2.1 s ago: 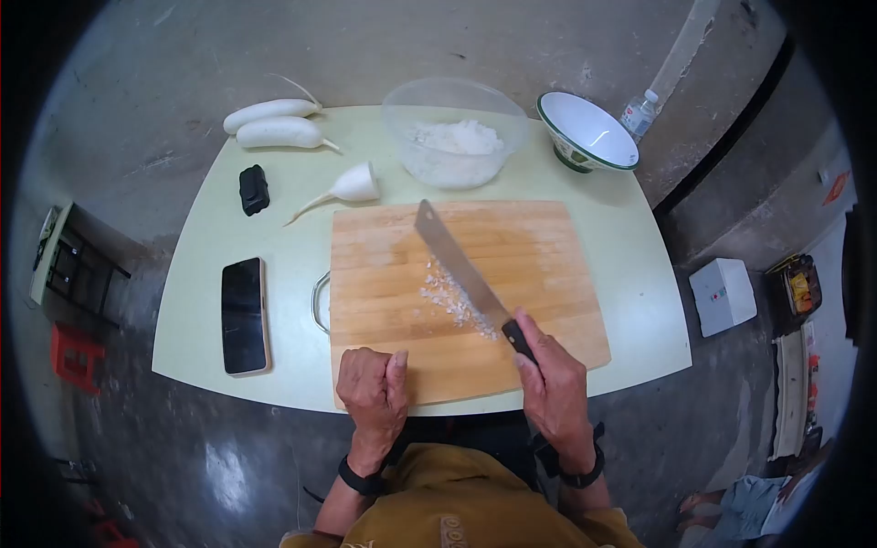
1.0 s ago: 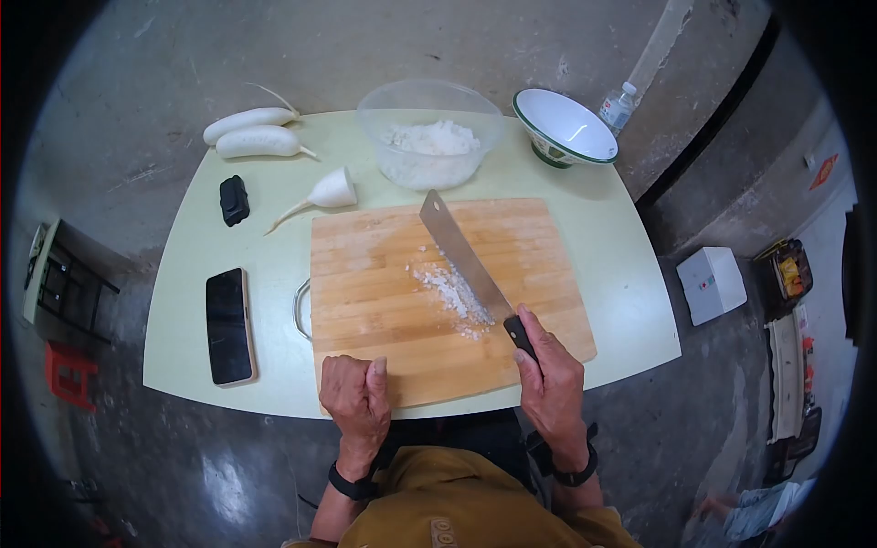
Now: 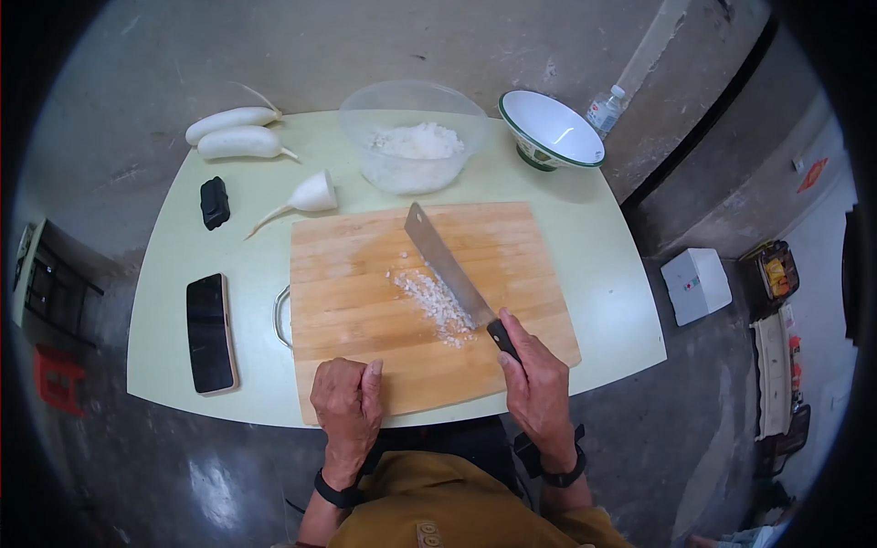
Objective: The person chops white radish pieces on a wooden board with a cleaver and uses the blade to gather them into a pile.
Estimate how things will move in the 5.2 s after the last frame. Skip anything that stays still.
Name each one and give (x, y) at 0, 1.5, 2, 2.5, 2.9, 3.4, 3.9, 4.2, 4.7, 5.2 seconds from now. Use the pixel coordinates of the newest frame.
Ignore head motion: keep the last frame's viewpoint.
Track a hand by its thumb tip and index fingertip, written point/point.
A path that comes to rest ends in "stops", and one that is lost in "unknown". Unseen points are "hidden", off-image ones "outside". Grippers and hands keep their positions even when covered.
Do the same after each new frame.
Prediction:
cleaver with black handle: (456, 278) (463, 295) (462, 293) (451, 295) (443, 297) (438, 297) (445, 296) (451, 295) (434, 305) (423, 309)
right hand: (505, 358)/(508, 309) (512, 367)/(514, 323) (509, 364)/(510, 319) (502, 366)/(502, 319) (499, 368)/(501, 320) (493, 372)/(491, 326) (495, 372)/(494, 323) (499, 367)/(499, 320) (486, 379)/(484, 332) (480, 381)/(477, 332)

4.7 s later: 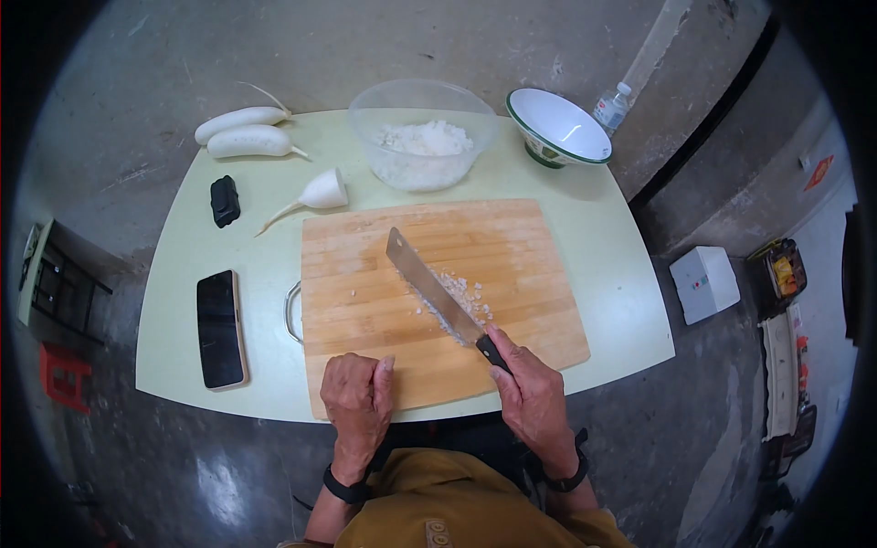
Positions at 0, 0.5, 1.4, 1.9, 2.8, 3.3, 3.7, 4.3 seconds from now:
cleaver with black handle: (444, 300) (433, 303) (445, 291) (453, 288) (455, 285) (451, 287) (457, 278) (471, 283)
right hand: (496, 374)/(494, 326) (490, 375)/(487, 326) (496, 365)/(495, 315) (503, 359)/(501, 310) (507, 359)/(504, 312) (501, 359)/(501, 311) (507, 355)/(510, 308) (516, 353)/(517, 308)

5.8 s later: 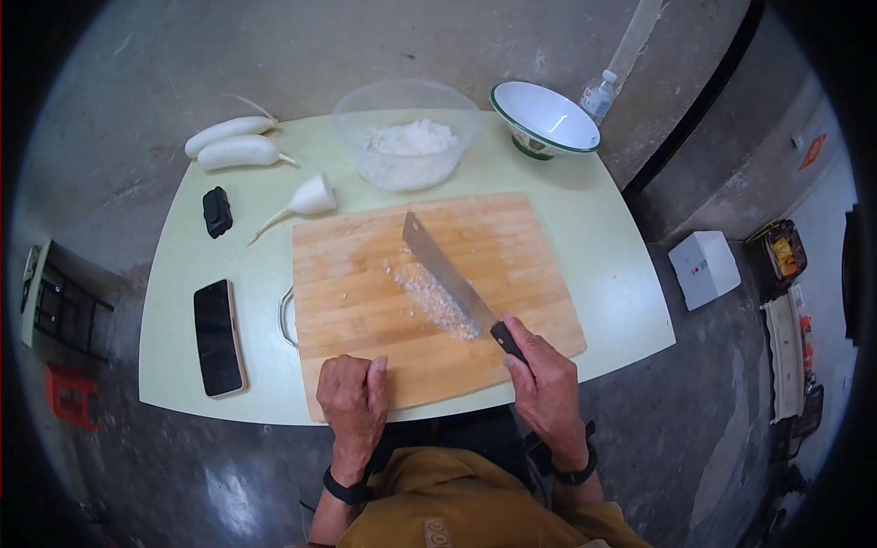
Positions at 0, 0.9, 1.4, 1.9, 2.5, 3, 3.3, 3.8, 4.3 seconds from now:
cleaver with black handle: (458, 285) (470, 284) (473, 282) (472, 281) (466, 277) (459, 278) (447, 283) (445, 278) (432, 283)
right hand: (509, 361)/(506, 312) (515, 361)/(517, 313) (519, 359)/(518, 311) (516, 355)/(521, 307) (513, 353)/(514, 307) (509, 354)/(507, 306) (504, 358)/(500, 311) (502, 355)/(497, 308) (487, 357)/(482, 308)

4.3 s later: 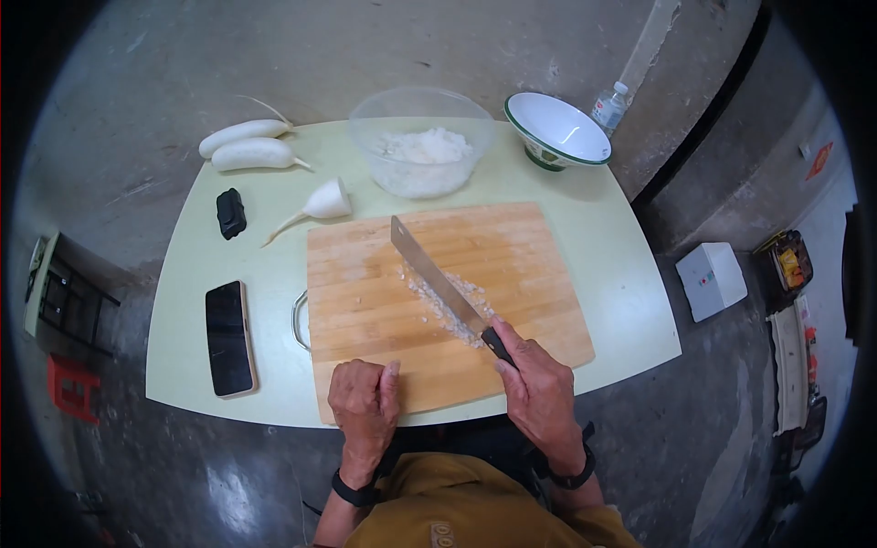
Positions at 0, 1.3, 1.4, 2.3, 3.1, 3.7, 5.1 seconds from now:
cleaver with black handle: (447, 290) (447, 296) (449, 294) (463, 282) (449, 322) (474, 315) (481, 255)
chopped white radish pieces: (449, 304) (449, 304) (449, 304) (452, 303) (462, 293) (458, 285) (460, 296)
left hand: (392, 364)/(381, 379) (393, 365)/(382, 379) (393, 364)/(382, 380) (382, 366)/(375, 379) (375, 369)/(372, 384) (379, 368)/(374, 381) (385, 365)/(379, 373)
right hand: (499, 364)/(495, 316) (500, 363)/(494, 314) (501, 363)/(499, 313) (500, 360)/(509, 310) (519, 369)/(508, 329) (548, 354)/(535, 319) (525, 318)/(525, 272)

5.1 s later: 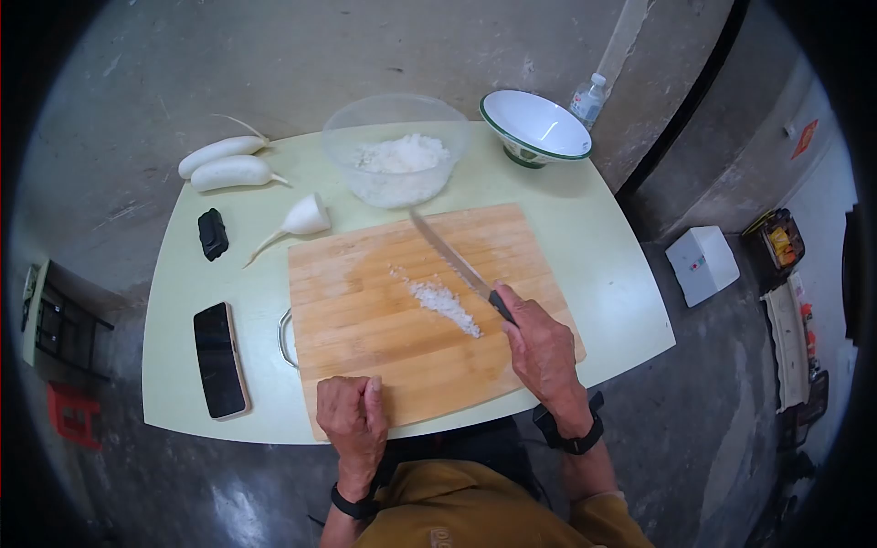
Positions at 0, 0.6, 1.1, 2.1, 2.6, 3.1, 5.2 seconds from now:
cleaver with black handle: (460, 263) (431, 273) (462, 314) (496, 300) (442, 280) (440, 276) (432, 292)
chopped white radish pieces: (443, 303) (443, 303) (443, 303) (443, 303) (424, 304) (424, 312) (424, 312)
right hand: (509, 324)/(507, 277) (511, 321)/(479, 288) (546, 373)/(502, 339) (500, 406)/(509, 341) (452, 382)/(459, 316) (483, 368)/(486, 319) (482, 367)/(479, 324)

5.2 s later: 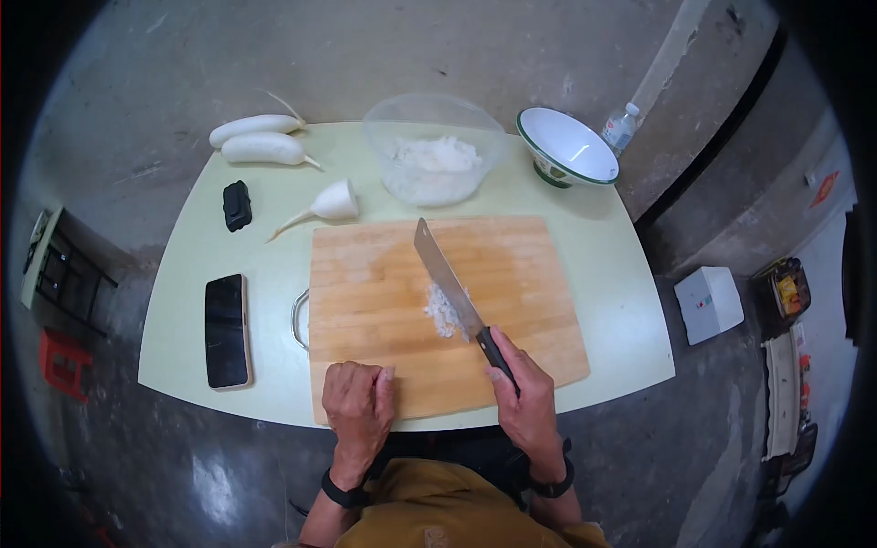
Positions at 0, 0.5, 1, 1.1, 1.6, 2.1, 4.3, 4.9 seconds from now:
cleaver with black handle: (455, 290) (463, 289) (459, 286) (460, 284) (444, 293) (451, 292) (467, 283) (465, 274)
right hand: (493, 370)/(497, 328) (499, 370)/(504, 328) (496, 366)/(501, 324) (496, 366)/(501, 324) (488, 370)/(491, 327) (494, 370)/(497, 327) (501, 364)/(508, 325) (507, 356)/(511, 311)

